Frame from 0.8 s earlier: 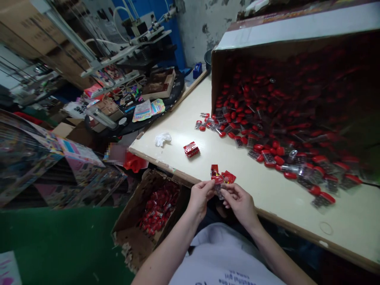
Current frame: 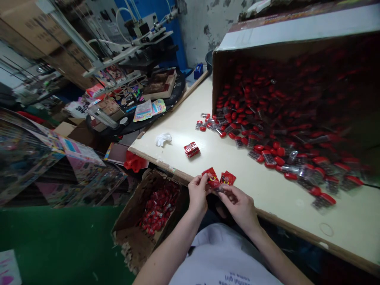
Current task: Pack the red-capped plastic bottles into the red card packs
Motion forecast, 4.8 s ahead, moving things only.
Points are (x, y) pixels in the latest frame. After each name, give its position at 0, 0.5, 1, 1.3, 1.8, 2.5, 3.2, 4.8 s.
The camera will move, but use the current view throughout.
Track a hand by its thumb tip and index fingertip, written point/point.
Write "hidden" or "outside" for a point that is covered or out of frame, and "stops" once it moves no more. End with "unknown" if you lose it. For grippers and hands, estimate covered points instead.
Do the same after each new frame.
left hand: (207, 174)/(208, 179) (217, 180)/(221, 183) (218, 182)/(222, 188) (217, 182)/(221, 184) (222, 184)/(223, 185) (216, 180)/(220, 184) (214, 177)/(218, 181) unknown
right hand: (222, 194)/(221, 190) (223, 193)/(222, 191) (222, 193)/(221, 192) (221, 192)/(220, 191) (223, 191)/(222, 190) (220, 191)/(223, 191) (217, 193)/(220, 186) (279, 172)/(281, 168)

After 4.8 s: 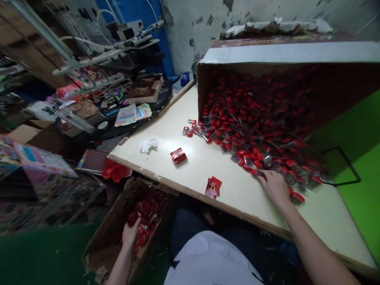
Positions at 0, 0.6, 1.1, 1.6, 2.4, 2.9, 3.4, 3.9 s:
red printed card pack: (213, 187) (213, 187) (207, 183) (204, 179) (202, 181) (197, 182) stops
red-capped plastic bottle: (259, 174) (236, 197) (221, 189) (218, 187) (214, 186) (218, 189) (212, 192) (211, 193)
right hand: (259, 176)/(260, 172) (239, 198)/(236, 196) (220, 187)/(219, 189) (220, 188)/(219, 189) (217, 188)/(216, 187) (221, 193)/(220, 189) (215, 195)/(215, 192) (216, 194)/(213, 194)

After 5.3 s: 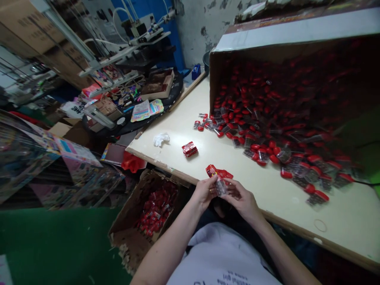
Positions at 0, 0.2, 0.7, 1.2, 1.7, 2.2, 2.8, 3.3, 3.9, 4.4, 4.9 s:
red printed card pack: (213, 174) (214, 175) (216, 178) (214, 180) (156, 192) hidden hidden hidden hidden hidden hidden
red-capped plastic bottle: (220, 185) (220, 186) (222, 188) (219, 188) (157, 197) hidden hidden hidden hidden hidden hidden
red printed card pack: hidden hidden hidden hidden (222, 180) (222, 180) (218, 177) (214, 174) (208, 168) (217, 172) (214, 165)
red-capped plastic bottle: (261, 161) (261, 161) (261, 161) (261, 161) (260, 157) (261, 161) (229, 181) (230, 181) (231, 179) (231, 182) (231, 183)
left hand: (217, 175)/(221, 181) (218, 178)/(222, 182) (221, 183)/(224, 188) (222, 186)/(225, 190) (164, 194)/(163, 198) (215, 178)/(211, 177) (218, 176)/(217, 177) (212, 174)/(214, 180) (211, 167)/(211, 170) (219, 170)/(221, 172) (219, 162)/(217, 163)
right hand: (223, 196)/(224, 179) (224, 198)/(223, 179) (226, 197)/(223, 177) (223, 191)/(221, 178) (262, 159)/(263, 155) (257, 164)/(263, 159) (226, 183)/(227, 180) (227, 183)/(228, 179) (225, 183)/(231, 175) (226, 186)/(227, 177) (226, 190)/(229, 177)

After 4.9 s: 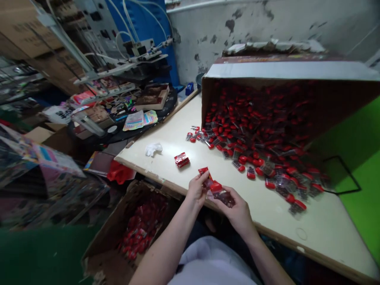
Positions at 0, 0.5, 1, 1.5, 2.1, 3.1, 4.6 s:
red-capped plastic bottle: (221, 193) (219, 191) (223, 188) (226, 190) (222, 190) (224, 193) (224, 186)
left hand: (210, 173)/(208, 174) (206, 172)/(206, 175) (208, 175)/(208, 178) (208, 174)/(207, 177) (213, 177)/(214, 180) (216, 184)/(218, 185) (214, 181)/(218, 184)
right hand: (216, 200)/(219, 188) (215, 198)/(219, 188) (218, 194)/(222, 187) (220, 195)/(226, 187) (218, 196)/(221, 187) (217, 198)/(219, 188) (213, 191)/(217, 178)

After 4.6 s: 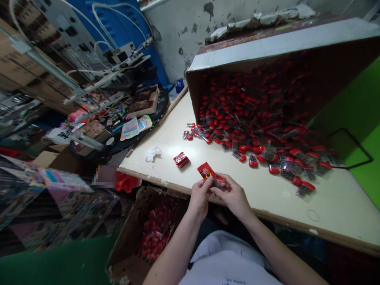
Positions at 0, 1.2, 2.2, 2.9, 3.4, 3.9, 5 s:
red printed card pack: (206, 173) (211, 180) hidden hidden hidden hidden hidden
red printed card pack: hidden hidden (213, 186) (212, 184) (210, 183) (210, 179) (208, 177)
red-capped plastic bottle: (253, 162) (253, 162) (253, 163) (239, 178) (220, 182) (228, 179) (231, 182)
left hand: (212, 178)/(217, 179) (214, 183)/(220, 185) (155, 208)/(150, 207) (211, 181)/(209, 187) (207, 182)/(208, 188) (210, 180)/(209, 184) (210, 173)/(210, 176)
right hand: (212, 188)/(215, 173) (222, 192)/(220, 179) (261, 166)/(250, 159) (239, 179)/(237, 174) (218, 184)/(219, 180) (228, 181)/(229, 172) (230, 188)/(232, 175)

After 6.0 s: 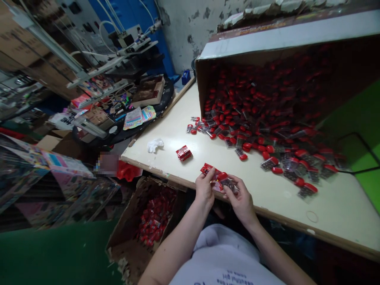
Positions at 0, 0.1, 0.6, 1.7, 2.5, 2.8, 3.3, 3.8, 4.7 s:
red printed card pack: (208, 172) (208, 172) (209, 172) (211, 169) (215, 174) (215, 176) (180, 184) hidden hidden
red-capped plastic bottle: (227, 181) (226, 183) (225, 182) (223, 181) (221, 183) (220, 184) (181, 187) hidden hidden
red-capped plastic bottle: (241, 154) (241, 154) (241, 154) (241, 154) (241, 154) (241, 154) (241, 154) (237, 160) (239, 173)
left hand: (215, 168)/(213, 171) (215, 168)/(213, 171) (218, 174)/(218, 174) (218, 173)/(223, 177) (219, 176)/(226, 179) (220, 180)/(226, 182) (185, 189)/(187, 191) (200, 180)/(199, 182) (208, 178)/(212, 178)
right hand: (225, 187)/(227, 176) (224, 188)/(226, 177) (224, 187)/(226, 177) (223, 185)/(225, 180) (225, 188)/(226, 176) (224, 186)/(224, 175) (240, 165)/(239, 160) (235, 160)/(237, 157) (234, 175)/(243, 168)

